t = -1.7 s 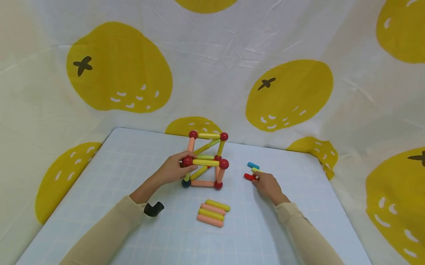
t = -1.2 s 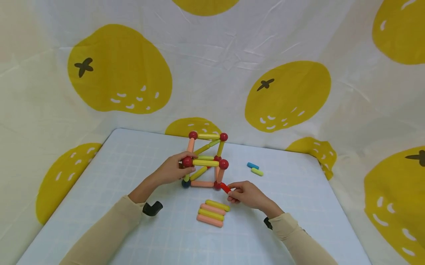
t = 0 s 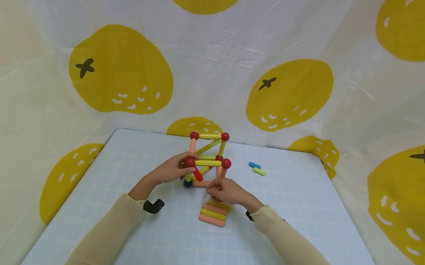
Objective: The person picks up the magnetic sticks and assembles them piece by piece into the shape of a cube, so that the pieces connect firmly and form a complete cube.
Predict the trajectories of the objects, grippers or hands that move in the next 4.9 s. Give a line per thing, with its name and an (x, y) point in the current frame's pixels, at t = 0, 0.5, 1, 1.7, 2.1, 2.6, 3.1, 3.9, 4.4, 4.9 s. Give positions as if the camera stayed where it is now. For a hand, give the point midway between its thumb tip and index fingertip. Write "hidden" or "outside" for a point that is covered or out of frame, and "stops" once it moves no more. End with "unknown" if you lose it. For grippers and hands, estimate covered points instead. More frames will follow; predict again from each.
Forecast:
short red stick: (198, 174) (198, 174) (198, 174) (198, 174) (198, 174) (198, 174) (198, 174) (195, 170) (187, 156) (188, 148)
long yellow stick: (220, 205) (218, 205) (215, 203) (213, 190) (210, 187) (211, 182) (210, 178) (208, 180) (192, 173) (187, 166)
left hand: (196, 166) (196, 165) (196, 166) (196, 166) (196, 165) (196, 167) (195, 167) (186, 178) (179, 163) (184, 153)
right hand: (207, 194) (224, 215) (221, 213) (214, 201) (211, 197) (211, 188) (213, 185) (217, 192) (198, 197) (186, 193)

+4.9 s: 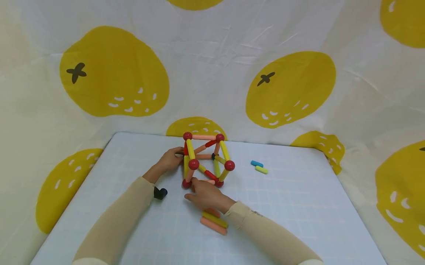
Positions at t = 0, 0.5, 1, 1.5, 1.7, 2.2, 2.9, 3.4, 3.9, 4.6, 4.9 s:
long pink stick: (213, 212) (213, 212) (205, 210) (203, 208) (202, 204) (205, 179) (204, 172) (200, 169) stops
left hand: (183, 154) (181, 154) (196, 166) (195, 168) (191, 168) stops
right hand: (186, 195) (212, 200) (211, 216) (207, 213) (206, 208) (210, 186) (209, 178) (207, 175) (207, 173) (216, 168) (226, 168)

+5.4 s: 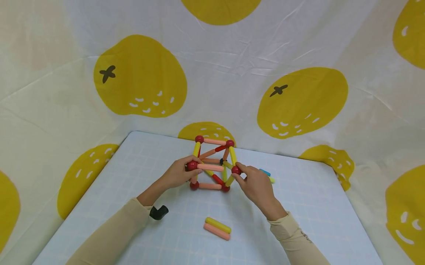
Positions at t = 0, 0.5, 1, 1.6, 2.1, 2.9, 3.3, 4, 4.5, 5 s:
magnetic stick cube frame: (213, 163) (213, 163) (213, 163) (212, 164) (214, 163) (216, 162) (216, 162) (219, 161) stops
long pink stick: (211, 167) (211, 167) (212, 167) (213, 167) (216, 166) (216, 166) (216, 166) (221, 164) (226, 163) (227, 164)
short lime green stick: (272, 180) (272, 180) (272, 180) (272, 180) (272, 180) (269, 178) (268, 178) (258, 183) (246, 184) (235, 183)
left hand: (201, 170) (202, 170) (202, 169) (203, 170) (206, 169) (195, 173) (199, 184) (203, 183) (207, 183) (209, 187)
right hand: (234, 172) (229, 172) (227, 171) (229, 171) (268, 177) (274, 183) (270, 182) (259, 187) (248, 189) (236, 188)

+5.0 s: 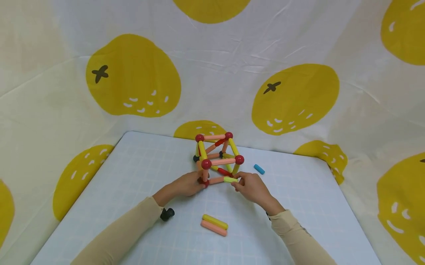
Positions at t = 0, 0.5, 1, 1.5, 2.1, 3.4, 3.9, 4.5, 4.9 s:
short lime green stick: (230, 180) (219, 183) (214, 183) stops
long yellow stick: (215, 222) (215, 222) (215, 222) (215, 222) (215, 222) (212, 219) (211, 213) (234, 185) (236, 183)
right hand: (232, 185) (221, 188) (215, 187) (214, 188) (213, 187) (217, 228) (219, 219) (241, 191) (244, 188)

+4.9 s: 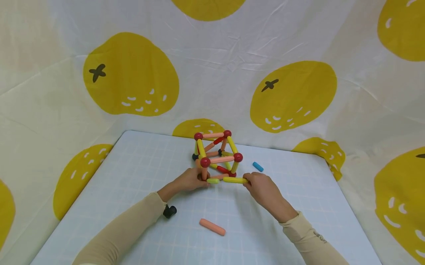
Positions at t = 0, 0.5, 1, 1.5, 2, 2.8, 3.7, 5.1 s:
long yellow stick: (235, 180) (230, 180) (233, 187) (239, 206) (236, 198) (238, 197) (231, 182) (229, 171)
right hand: (242, 185) (237, 185) (240, 191) (243, 193) (234, 201) (245, 200) (239, 187) (233, 172)

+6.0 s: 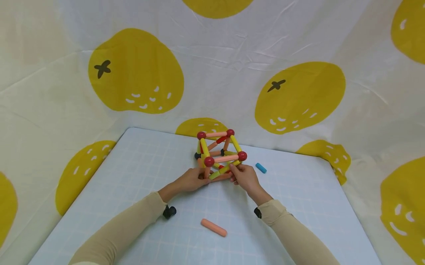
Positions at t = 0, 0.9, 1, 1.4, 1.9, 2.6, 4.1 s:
magnetic stick cube frame: (220, 155) (215, 157) (215, 157) (215, 156) (215, 157) (214, 160) (211, 162)
long pink stick: (226, 158) (218, 160) (217, 160) (218, 160) (218, 160) (216, 163) (213, 165)
short lime green stick: (215, 175) (207, 175) (206, 175) (205, 175) (205, 175) (204, 178) (200, 179)
long yellow stick: (230, 166) (221, 168) (220, 169) (220, 169) (220, 169) (218, 172) (216, 174)
short blue stick: (261, 168) (261, 168) (261, 168) (261, 166) (262, 168) (258, 164) (220, 148)
left hand: (210, 180) (201, 181) (199, 179) (196, 152) (200, 152) (199, 155) (202, 161)
right hand: (229, 169) (226, 219) (231, 206) (260, 174) (265, 172) (260, 168) (222, 149)

